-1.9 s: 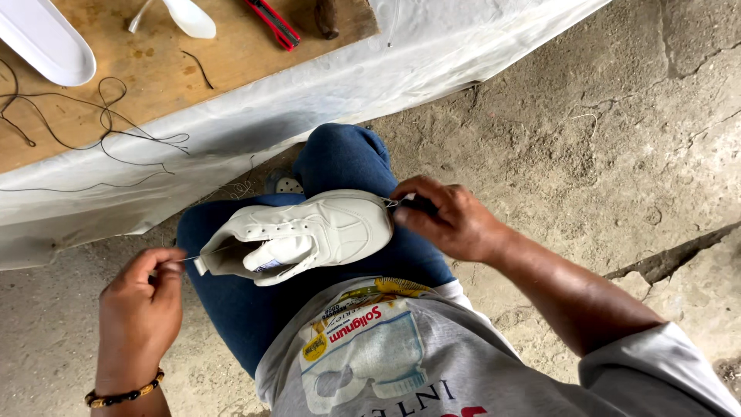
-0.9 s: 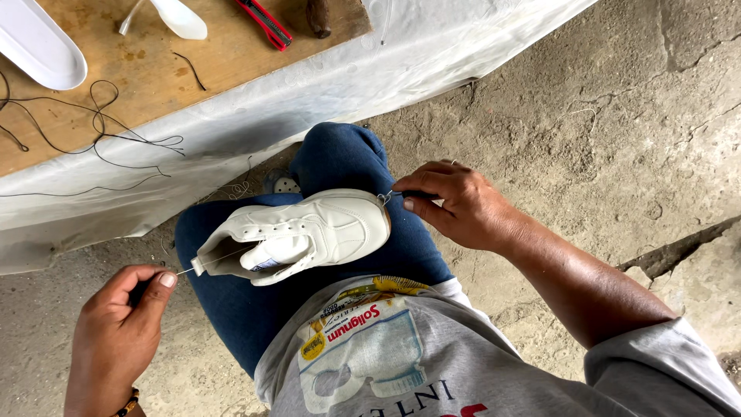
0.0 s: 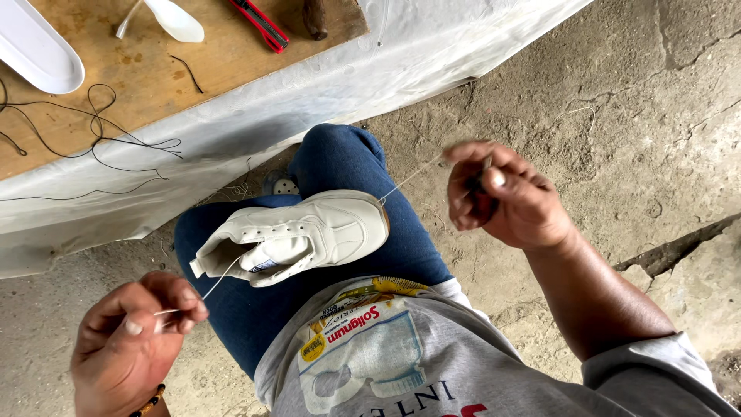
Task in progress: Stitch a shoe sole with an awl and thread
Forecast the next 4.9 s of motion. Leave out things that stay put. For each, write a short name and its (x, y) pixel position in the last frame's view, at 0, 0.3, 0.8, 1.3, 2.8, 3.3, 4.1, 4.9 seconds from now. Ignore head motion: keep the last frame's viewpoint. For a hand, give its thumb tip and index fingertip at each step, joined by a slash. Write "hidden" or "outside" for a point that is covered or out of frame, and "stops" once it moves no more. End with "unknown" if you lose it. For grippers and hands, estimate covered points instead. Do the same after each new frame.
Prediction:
white sneaker: (296, 237) (296, 237) (299, 238) (295, 237) (292, 243) (291, 248) (287, 245) (282, 241)
dark-handled stitching awl: (477, 183) (439, 205) (437, 220) (404, 211) (437, 228) (434, 234) (421, 229) (404, 229)
white stitching thread: (405, 182) (384, 192) (397, 209) (386, 208) stops
left hand: (148, 323)/(150, 337) (217, 286)/(223, 269) (239, 276)/(240, 253) (227, 272)/(213, 265) (385, 246)/(361, 196) (386, 255)/(360, 204) (384, 251)/(362, 207) (382, 248)/(359, 207)
right hand: (481, 184)/(446, 175) (432, 192)/(401, 170) (448, 197)/(443, 217) (362, 232)/(391, 201) (422, 240)/(411, 221) (422, 241)/(414, 230) (418, 229)/(411, 228) (400, 228)/(395, 229)

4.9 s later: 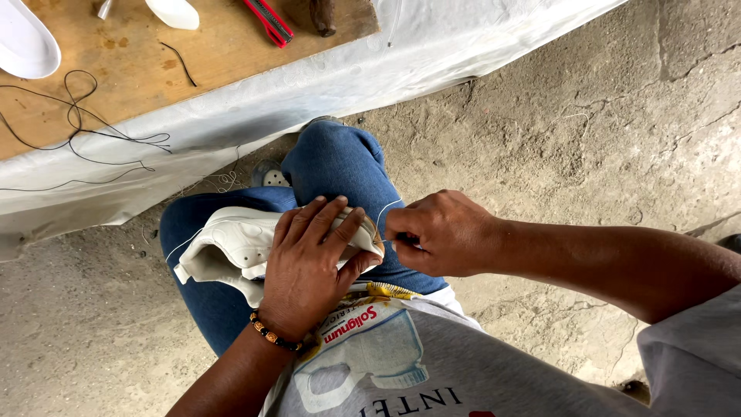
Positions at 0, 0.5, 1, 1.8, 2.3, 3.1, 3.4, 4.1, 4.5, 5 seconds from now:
white sneaker: (278, 246) (297, 244) (289, 247) (285, 238) (287, 236) (295, 231) (294, 230) (292, 231) (290, 234) (291, 239)
dark-handled stitching awl: (405, 239) (415, 219) (411, 204) (401, 184) (405, 195) (398, 210) (391, 212) (415, 198) (469, 193) (400, 210)
white stitching thread: (386, 210) (386, 210) (386, 210) (377, 193) (243, 243) (380, 191) (377, 195) (385, 194) (406, 192) (379, 195)
left hand: (382, 258)/(361, 215) (341, 270)/(309, 217) (268, 264)/(228, 219) (217, 266)/(233, 264) (207, 271)/(205, 266) (304, 275)/(306, 229) (307, 264)/(309, 227) (288, 259)/(294, 238) (278, 256)/(290, 240) (210, 285)/(232, 261)
right hand: (400, 237)/(395, 238) (402, 234)/(394, 219) (394, 223)/(395, 211) (387, 196)/(382, 190) (391, 203)/(387, 196) (383, 214)/(387, 209) (383, 217)/(397, 213) (378, 228)/(422, 205) (452, 192)/(439, 194) (371, 230)/(390, 212)

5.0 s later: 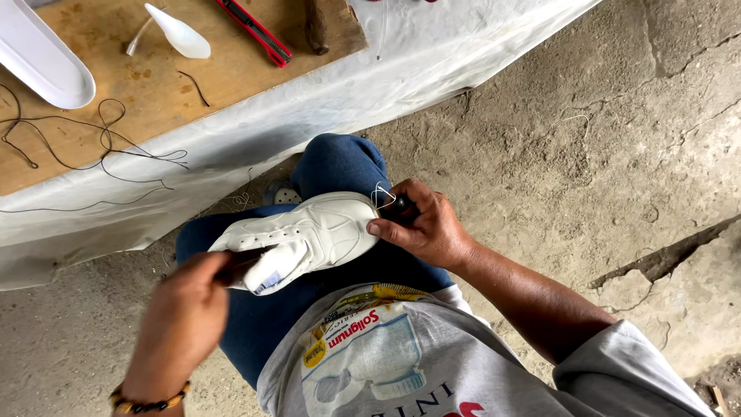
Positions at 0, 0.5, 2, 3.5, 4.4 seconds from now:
dark-handled stitching awl: (399, 206) (409, 196) (404, 202) (396, 208) (439, 220)
left hand: (224, 287)/(245, 264) (195, 279)/(203, 282) (220, 290)/(225, 270) (195, 284)/(179, 316) (380, 249)/(356, 196)
right hand: (373, 226)/(391, 209) (400, 203)/(389, 187) (388, 208)/(383, 206) (368, 231)/(395, 216) (430, 221)/(413, 218)

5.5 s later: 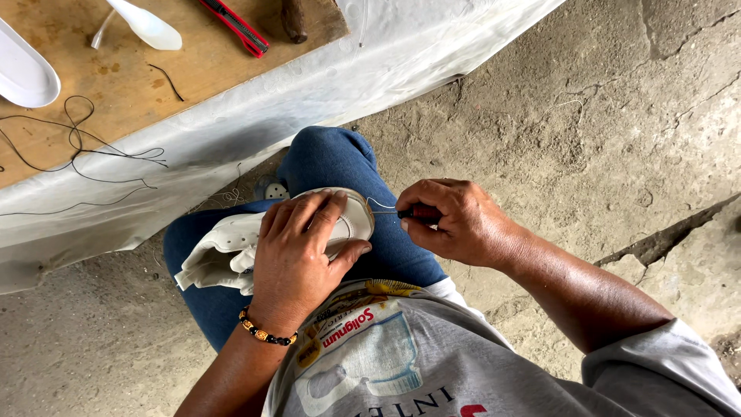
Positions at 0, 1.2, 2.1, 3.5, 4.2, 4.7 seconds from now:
white sneaker: (276, 241) (262, 237) (281, 234) (293, 223) (256, 265) (294, 237)
dark-handled stitching awl: (417, 213) (380, 202) (391, 195) (389, 171) (379, 191) (377, 199)
white stitching thread: (381, 204) (381, 204) (381, 204) (381, 204) (219, 297) (368, 188)
left hand: (367, 243)/(343, 200) (357, 219)/(339, 193) (261, 257)/(207, 215) (241, 251)/(233, 251) (168, 322)/(193, 323) (273, 254)/(284, 246)
right hand: (405, 219)/(402, 209) (375, 201)/(380, 202) (379, 214)/(379, 195) (377, 182)/(373, 173) (366, 200)/(362, 190) (365, 205)/(372, 200)

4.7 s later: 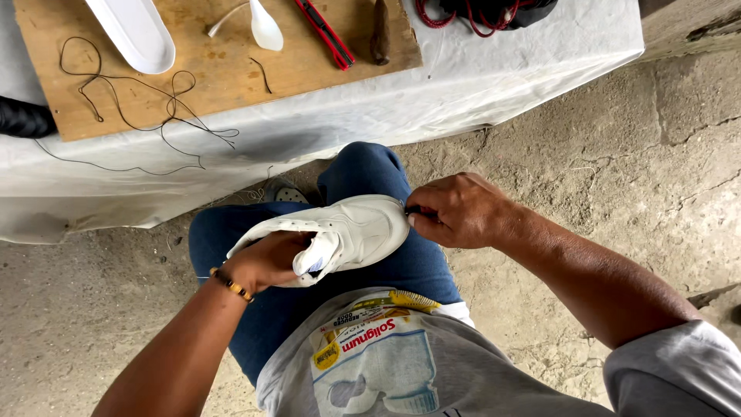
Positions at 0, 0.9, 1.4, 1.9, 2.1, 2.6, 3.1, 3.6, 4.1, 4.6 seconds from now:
dark-handled stitching awl: (420, 211) (416, 211) (430, 213) (423, 212) (422, 212) (441, 208) (442, 211) (444, 210) (448, 213) (446, 220)
white stitching thread: (402, 205) (403, 208) (406, 204) (413, 202) (410, 203) (416, 203) (414, 208) stops
left hand: (304, 250)/(313, 245) (318, 263)/(324, 255) (319, 244)/(323, 242) (300, 249)/(308, 254) (244, 279)/(247, 284) (193, 282)/(207, 286) (256, 258)/(268, 250) (259, 260)/(264, 252) (284, 266)/(283, 243) (298, 257)/(308, 239)
right hand: (408, 215)/(415, 212) (407, 217)/(428, 215) (408, 229)/(424, 212) (395, 227)/(411, 212) (395, 225)/(412, 215) (426, 212)/(422, 203) (428, 215)/(417, 205) (430, 215)/(421, 202) (439, 215)/(430, 205) (433, 230)/(425, 218)

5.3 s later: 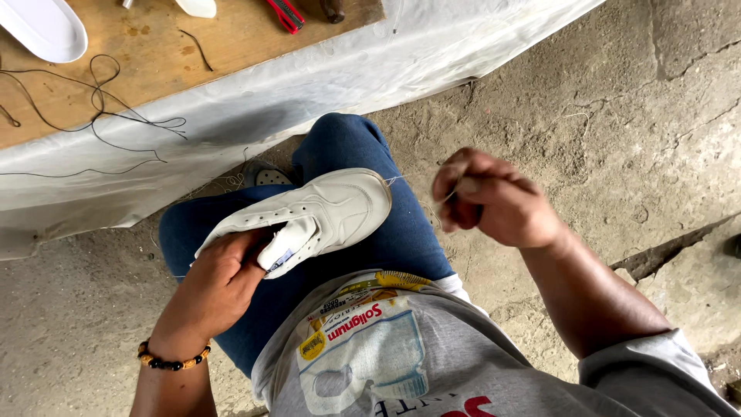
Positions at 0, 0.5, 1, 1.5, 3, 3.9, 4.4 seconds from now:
white sneaker: (303, 221) (302, 222) (301, 224) (299, 224) (292, 224) (289, 222) (281, 224)
dark-handled stitching awl: (461, 203) (412, 190) (411, 191) (403, 192) (436, 196) (420, 189) (407, 185)
left hand: (272, 251)/(291, 224) (283, 240)/(286, 224) (267, 260)/(273, 235) (231, 249)/(213, 284) (376, 215)/(361, 172) (373, 203)/(360, 174) (373, 196)/(357, 170)
right hand: (457, 196)/(438, 195) (394, 193)/(384, 180) (378, 210)/(392, 175) (371, 205)/(406, 197) (419, 202)/(422, 190) (420, 189)/(422, 186) (400, 185)/(409, 187)

